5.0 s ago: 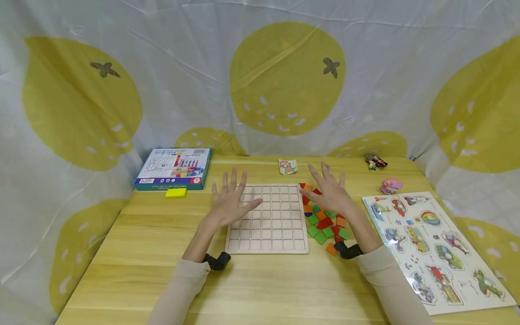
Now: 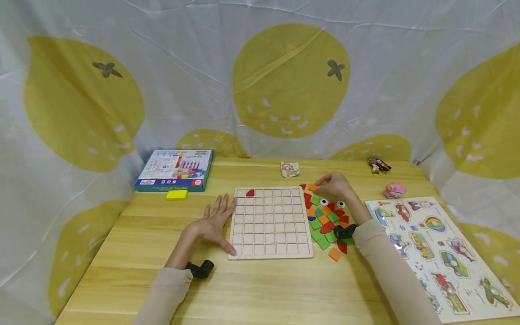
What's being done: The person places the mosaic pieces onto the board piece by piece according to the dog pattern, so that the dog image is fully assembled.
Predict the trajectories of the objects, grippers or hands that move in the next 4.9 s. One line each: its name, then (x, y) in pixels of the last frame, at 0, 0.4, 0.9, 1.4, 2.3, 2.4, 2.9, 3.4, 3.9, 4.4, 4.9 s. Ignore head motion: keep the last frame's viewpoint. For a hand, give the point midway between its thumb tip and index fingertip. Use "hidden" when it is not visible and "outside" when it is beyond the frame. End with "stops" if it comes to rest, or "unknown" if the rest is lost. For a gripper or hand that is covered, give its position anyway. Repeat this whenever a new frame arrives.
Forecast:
orange square tile: (312, 188) (277, 188) (260, 193) stops
red quarter-circle tile: (307, 197) (307, 197) (307, 197) (309, 194) (313, 190) (313, 190) (316, 188) (320, 190) (320, 187) (270, 193) (267, 194)
right hand: (310, 189) (275, 189) (255, 193) (266, 186) (310, 189) (310, 188) (310, 190) (316, 192) (313, 190) (266, 193) (263, 195)

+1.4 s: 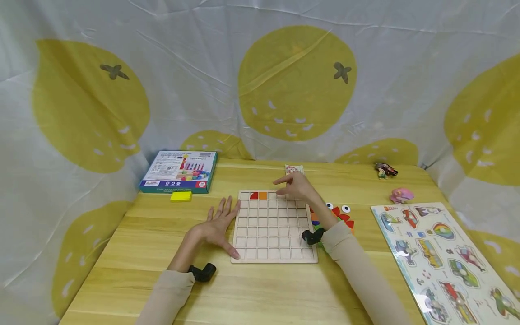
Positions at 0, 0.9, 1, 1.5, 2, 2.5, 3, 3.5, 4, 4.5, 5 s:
red quarter-circle tile: (314, 198) (318, 194) (318, 193) (321, 191) (325, 193) (324, 191) (274, 196) stops
right hand: (270, 189) (315, 192) (315, 192) (315, 193) (321, 195) (317, 193) (270, 196) (267, 197) (295, 186) (333, 210) (331, 204)

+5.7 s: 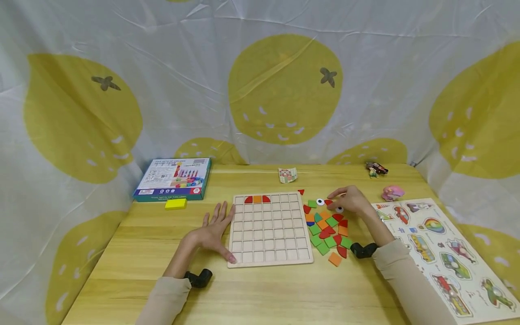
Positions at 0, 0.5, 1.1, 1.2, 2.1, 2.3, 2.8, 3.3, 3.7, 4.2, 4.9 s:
red quarter-circle tile: (328, 201) (316, 198) (241, 207) stops
green square tile: (312, 204) (312, 204) (312, 204) (312, 204) hidden hidden (312, 202) (296, 200) (244, 216) (238, 216) (239, 216)
right hand: (323, 204) (311, 200) (235, 209) (234, 209) (273, 195) (304, 198) (310, 205) (293, 202) (242, 217) (234, 218) (234, 216)

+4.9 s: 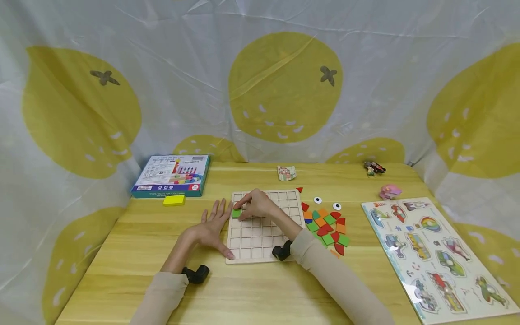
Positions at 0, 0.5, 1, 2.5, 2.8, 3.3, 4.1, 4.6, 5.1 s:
red quarter-circle tile: (305, 207) (305, 207) (306, 205) (235, 223) stops
right hand: (233, 213) (298, 202) (301, 205) (232, 223) (233, 223) (232, 222) (230, 222) (257, 203) (319, 200)

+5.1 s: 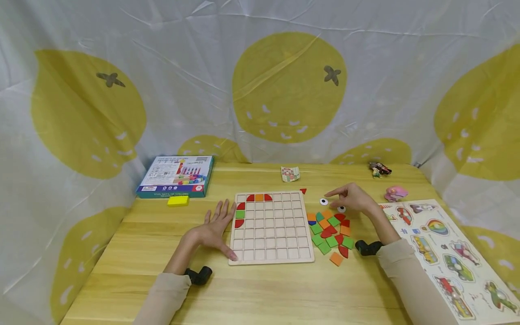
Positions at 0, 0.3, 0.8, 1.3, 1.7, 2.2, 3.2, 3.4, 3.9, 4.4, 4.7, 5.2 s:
round white eye tile: (323, 201) (323, 201) (324, 198) (294, 195) (253, 204) stops
small red triangle tile: (303, 190) (303, 190) (303, 190) (303, 190) (303, 190) (303, 190) (303, 190) (304, 191) (308, 192) (309, 190) (272, 199) (260, 206)
right hand: (323, 201) (317, 201) (318, 200) (288, 198) (248, 205) (245, 206) (293, 189) (301, 191) (304, 194) (301, 192) (268, 200) (254, 208)

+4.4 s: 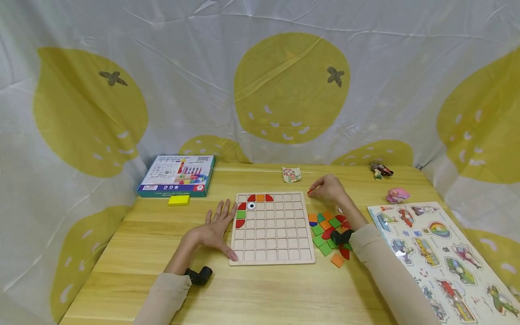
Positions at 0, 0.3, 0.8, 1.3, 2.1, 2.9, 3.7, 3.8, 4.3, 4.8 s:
small red triangle tile: (310, 190) (273, 200) (261, 207) stops
round white eye tile: (342, 210) (342, 210) (342, 210) (342, 210) (339, 205) (327, 202) (269, 204) stops
right hand: (302, 193) (269, 201) (255, 208) (265, 203) (334, 207) (321, 204) (263, 207) (264, 206) (265, 206) (267, 202)

